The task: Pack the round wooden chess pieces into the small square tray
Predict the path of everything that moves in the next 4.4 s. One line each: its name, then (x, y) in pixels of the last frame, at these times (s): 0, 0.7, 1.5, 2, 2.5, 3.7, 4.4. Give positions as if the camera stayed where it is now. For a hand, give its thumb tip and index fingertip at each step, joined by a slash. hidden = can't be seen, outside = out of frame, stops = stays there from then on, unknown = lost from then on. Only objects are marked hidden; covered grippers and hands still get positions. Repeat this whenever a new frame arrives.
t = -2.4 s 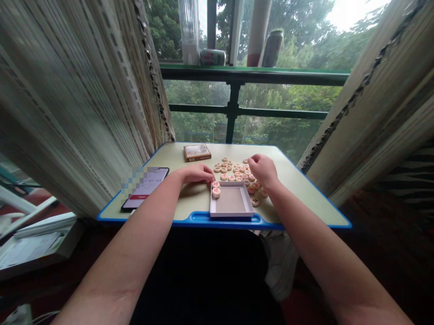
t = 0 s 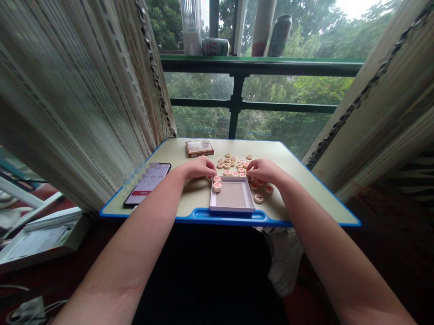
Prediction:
round wooden chess piece with red character: hidden (246, 172) (224, 194) (221, 194) (220, 194) (216, 194) (216, 194)
right hand: (249, 173)/(247, 173) (245, 169)/(246, 169) (226, 195)/(226, 191) (227, 191)/(226, 190) (225, 194)/(228, 191) (219, 196)/(226, 192) (240, 157)/(245, 171)

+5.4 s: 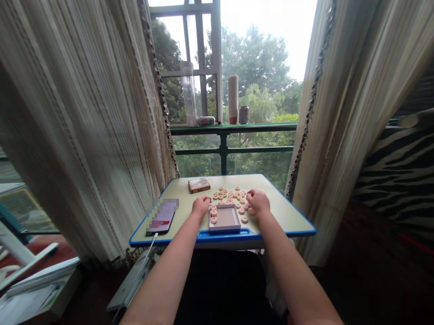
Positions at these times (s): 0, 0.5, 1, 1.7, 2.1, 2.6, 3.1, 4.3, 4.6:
right hand: (248, 195)/(246, 195) (252, 205)/(249, 204) (249, 208)/(247, 205) (246, 209)/(243, 206) (247, 210)/(246, 206) (246, 211)/(244, 209) (244, 211)/(243, 208) (246, 204)/(244, 202) (243, 204)/(242, 205)

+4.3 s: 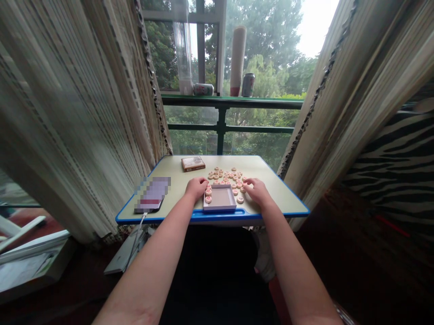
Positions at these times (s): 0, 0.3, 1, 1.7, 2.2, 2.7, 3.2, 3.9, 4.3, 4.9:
left hand: (207, 182)/(209, 184) (207, 182)/(209, 184) (208, 180)/(208, 184) (208, 181)/(209, 184) (205, 179)/(208, 180) (205, 179)/(208, 180) (203, 179)/(207, 179) (202, 182)/(206, 182) (207, 167)/(208, 168) (207, 168)/(207, 172)
right hand: (243, 185)/(241, 183) (240, 185)/(239, 185) (241, 181)/(238, 180) (242, 181)/(241, 180) (241, 183)/(240, 177) (238, 183)/(236, 183) (238, 185)/(237, 181) (239, 186)/(236, 186) (234, 175)/(233, 172) (231, 183)/(231, 181)

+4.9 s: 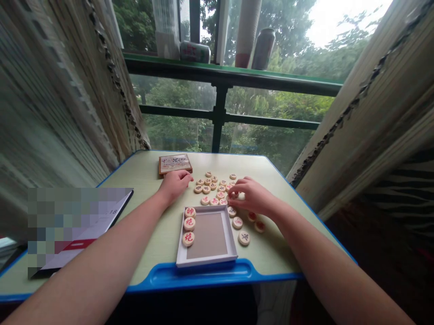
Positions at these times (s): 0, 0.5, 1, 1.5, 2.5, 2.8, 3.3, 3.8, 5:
round wooden chess piece with red character: (223, 202) (223, 202) (223, 202) (223, 202) (223, 202) (222, 198) (216, 200) (194, 231) (192, 232)
left hand: (192, 176)/(193, 180) (190, 176)/(191, 181) (185, 179)/(185, 186) (188, 184)/(181, 187) (191, 209)/(188, 209) (193, 209)/(188, 208) (195, 207)/(189, 207) (192, 207)/(188, 207) (191, 208)/(188, 209)
right hand: (229, 203)/(228, 199) (240, 181)/(237, 182) (236, 189)/(232, 188) (233, 200)/(229, 197) (226, 199)/(226, 196) (225, 198)/(224, 196) (217, 203)/(217, 199) (195, 239)/(195, 230) (203, 227)/(206, 226)

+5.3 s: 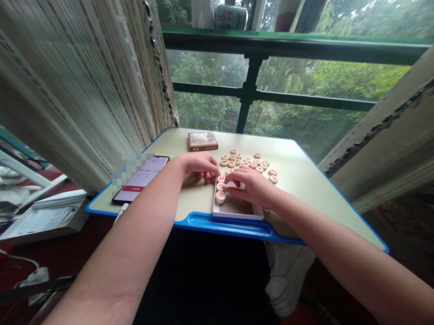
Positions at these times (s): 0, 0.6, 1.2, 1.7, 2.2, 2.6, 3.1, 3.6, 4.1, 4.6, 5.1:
round wooden chess piece with red character: hidden hidden (275, 182) (275, 182) (275, 182) (275, 182) (275, 183) (243, 187) (240, 200) (234, 208) (227, 209)
left hand: (221, 177)/(217, 178) (222, 176)/(218, 176) (226, 179)/(221, 178) (232, 165)/(230, 165) (235, 159)/(233, 160) (238, 162)/(232, 164) (236, 162)/(231, 165) (236, 163)/(232, 165) (235, 161)/(232, 163) (231, 157)/(227, 162) (228, 155)/(224, 161)
right hand: (226, 189)/(226, 186) (259, 159)/(255, 159) (269, 164)/(265, 157) (268, 160)/(263, 159) (273, 178)/(273, 175) (274, 181)/(273, 175) (275, 182)/(275, 179) (247, 191)/(240, 187) (243, 202)/(242, 196) (240, 208)/(237, 203) (233, 215)/(230, 209)

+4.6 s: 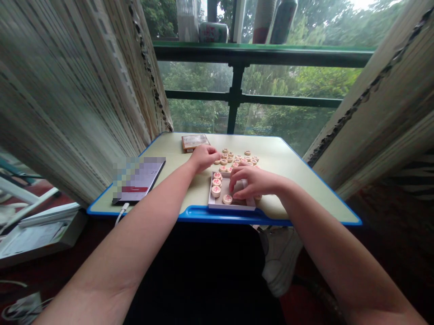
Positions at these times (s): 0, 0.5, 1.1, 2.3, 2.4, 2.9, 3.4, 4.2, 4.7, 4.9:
round wooden chess piece with red character: (227, 199) (222, 201) (217, 200) stops
right hand: (233, 197)/(230, 194) (226, 204)/(224, 200) (221, 201)/(225, 196) (258, 158)/(252, 158) (260, 157)/(254, 156) (256, 169)/(255, 168) (253, 169)/(255, 169) stops

